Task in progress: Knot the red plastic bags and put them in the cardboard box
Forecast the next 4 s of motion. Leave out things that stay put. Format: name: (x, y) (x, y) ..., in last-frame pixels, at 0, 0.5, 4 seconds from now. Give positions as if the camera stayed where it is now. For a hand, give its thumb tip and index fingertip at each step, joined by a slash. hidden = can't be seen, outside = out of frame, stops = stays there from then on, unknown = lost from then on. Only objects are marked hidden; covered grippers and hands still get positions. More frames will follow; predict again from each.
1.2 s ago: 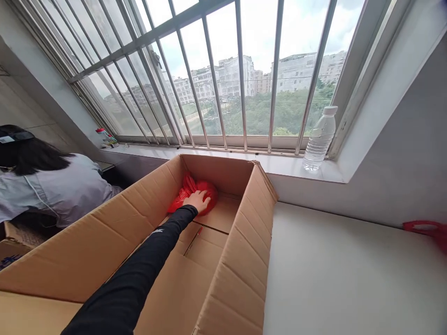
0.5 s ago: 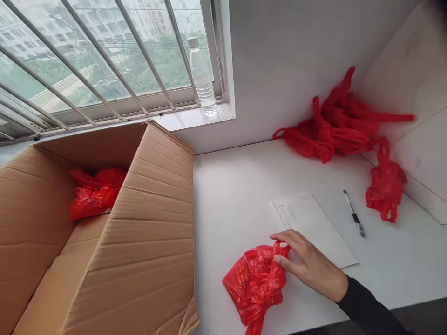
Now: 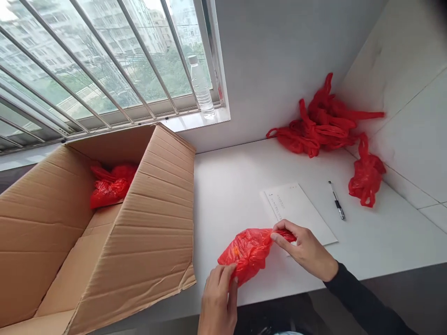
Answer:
red plastic bag: (247, 253) (258, 255) hidden
red plastic bag: (366, 175) (366, 175) (291, 204)
left hand: (232, 280)/(239, 266) (249, 271)/(252, 245) (235, 225)/(239, 211)
right hand: (272, 233)/(274, 239) (267, 225)/(264, 227) (307, 200)/(302, 198)

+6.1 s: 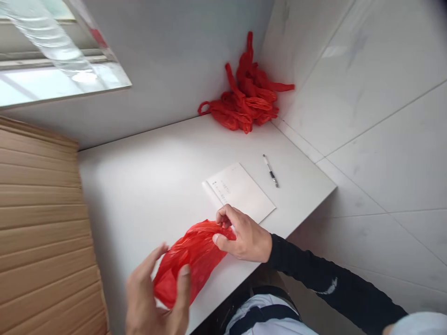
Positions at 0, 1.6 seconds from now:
red plastic bag: (191, 262) (181, 322)
left hand: (178, 272)/(159, 252) outside/(124, 327)
right hand: (216, 238)/(215, 227) (214, 261)/(202, 261)

